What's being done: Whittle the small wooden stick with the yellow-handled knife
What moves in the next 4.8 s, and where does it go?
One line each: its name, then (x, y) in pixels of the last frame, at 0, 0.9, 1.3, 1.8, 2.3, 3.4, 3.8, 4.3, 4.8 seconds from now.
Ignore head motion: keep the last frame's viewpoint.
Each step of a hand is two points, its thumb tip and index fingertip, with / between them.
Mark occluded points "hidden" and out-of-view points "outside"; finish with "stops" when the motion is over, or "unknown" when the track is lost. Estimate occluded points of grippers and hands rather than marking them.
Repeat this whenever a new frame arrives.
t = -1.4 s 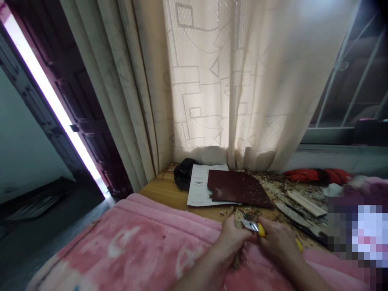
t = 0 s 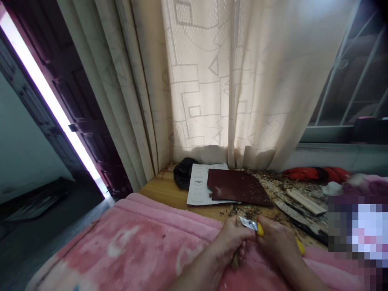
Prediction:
yellow-handled utility knife: (261, 230) (261, 230) (268, 225) (261, 230) (260, 230) (261, 232) (261, 229) (267, 221) (266, 221)
left hand: (256, 236)/(252, 230) (256, 237)/(253, 232) (259, 234)/(254, 227) (254, 235)/(251, 229) (252, 237)/(249, 232) (258, 237)/(255, 233) (258, 235)/(256, 230) (249, 234)/(243, 231) (247, 235)/(243, 235)
right hand: (258, 229)/(260, 231) (258, 230)/(261, 231) (264, 224)/(265, 227) (257, 228)/(261, 231) (259, 229)/(259, 231) (260, 230)/(261, 230) (257, 227)/(261, 228) (269, 224)/(269, 224) (266, 223)/(264, 219)

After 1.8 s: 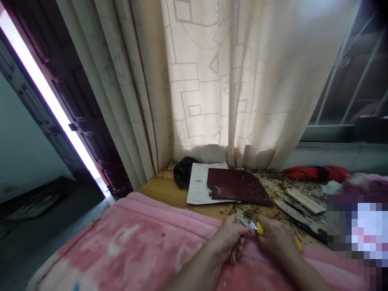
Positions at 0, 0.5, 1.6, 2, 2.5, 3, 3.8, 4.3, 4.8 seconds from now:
yellow-handled utility knife: (261, 229) (259, 229) (261, 230) (260, 227) (267, 220) stops
left hand: (254, 234)/(251, 228) (252, 236)/(249, 230) (257, 236)/(255, 232) (258, 234)/(256, 229) (249, 233)/(242, 229) (246, 234)/(242, 234) (252, 221)/(247, 216) (256, 226)/(247, 216) (255, 225)/(250, 223)
right hand: (256, 227)/(261, 230) (258, 227)/(258, 230) (259, 228)/(260, 228) (256, 226)/(261, 226) (268, 222)/(268, 223) (266, 222)/(264, 218) (267, 221)/(265, 220) (266, 222)/(265, 221) (265, 224)/(262, 219)

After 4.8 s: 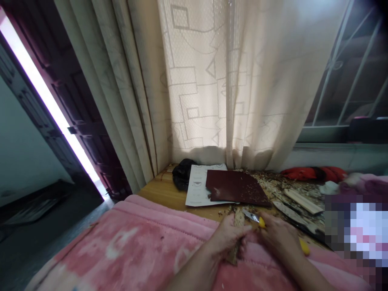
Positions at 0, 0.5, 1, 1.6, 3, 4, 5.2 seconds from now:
yellow-handled utility knife: (263, 223) (260, 228) (263, 226) (258, 229) (259, 230) (260, 228) (267, 224)
left hand: (252, 226)/(248, 225) (254, 236)/(252, 231) (254, 234)/(251, 224) (249, 235)/(248, 226) (249, 236)/(251, 234) (257, 236)/(256, 233) (252, 230)/(249, 218)
right hand: (263, 225)/(260, 221) (255, 226)/(257, 229) (258, 226)/(260, 226) (255, 228)/(258, 230) (259, 229)/(258, 231) (257, 227)/(259, 228) (264, 221)/(262, 217)

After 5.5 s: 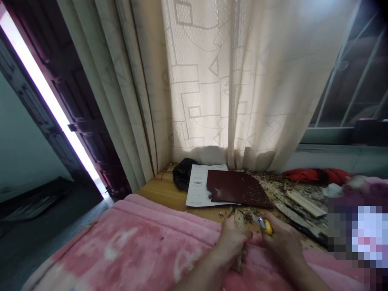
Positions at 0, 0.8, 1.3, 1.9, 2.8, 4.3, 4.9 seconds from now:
yellow-handled utility knife: (269, 228) (261, 232) stops
right hand: (263, 224)/(263, 223) (260, 232)/(257, 230) stops

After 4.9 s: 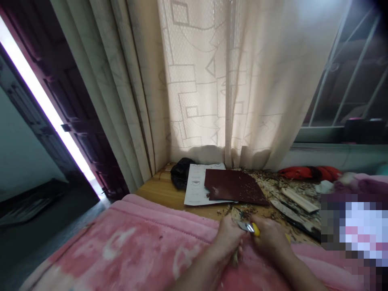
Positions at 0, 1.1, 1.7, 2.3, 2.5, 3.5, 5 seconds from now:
yellow-handled utility knife: (256, 230) (256, 228) (258, 228) (275, 215) (269, 218) (261, 222) (254, 229)
left hand: (251, 229)/(248, 225) (254, 233)/(252, 228) (253, 233)/(252, 232) (249, 227)/(246, 222) (251, 224)/(246, 221) (239, 222)/(234, 211) (246, 226)/(244, 218)
right hand: (255, 227)/(253, 228) (253, 227)/(253, 228) (253, 226)/(255, 229) (265, 213)/(267, 220) (264, 216)/(264, 219) (260, 222)/(256, 223) (251, 228)/(253, 228)

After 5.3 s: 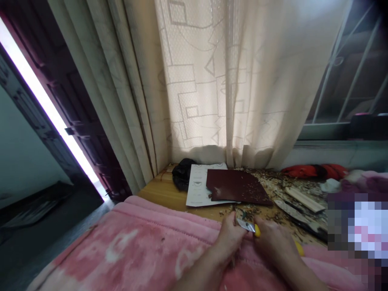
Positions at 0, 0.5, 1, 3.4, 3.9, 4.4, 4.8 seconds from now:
yellow-handled utility knife: (258, 231) (260, 231) (260, 228) (266, 223) (262, 224) (261, 227) (260, 227)
left hand: (251, 227)/(250, 218) (254, 235)/(251, 223) (253, 235)/(252, 227) (246, 229)/(243, 219) (244, 228)/(243, 218) (248, 227)/(246, 219) (248, 227)/(248, 222)
right hand: (256, 231)/(257, 230) (254, 232)/(258, 230) (253, 229)/(259, 228) (262, 220)/(259, 218) (260, 223)/(257, 222) (251, 227)/(259, 229) (252, 228)/(258, 228)

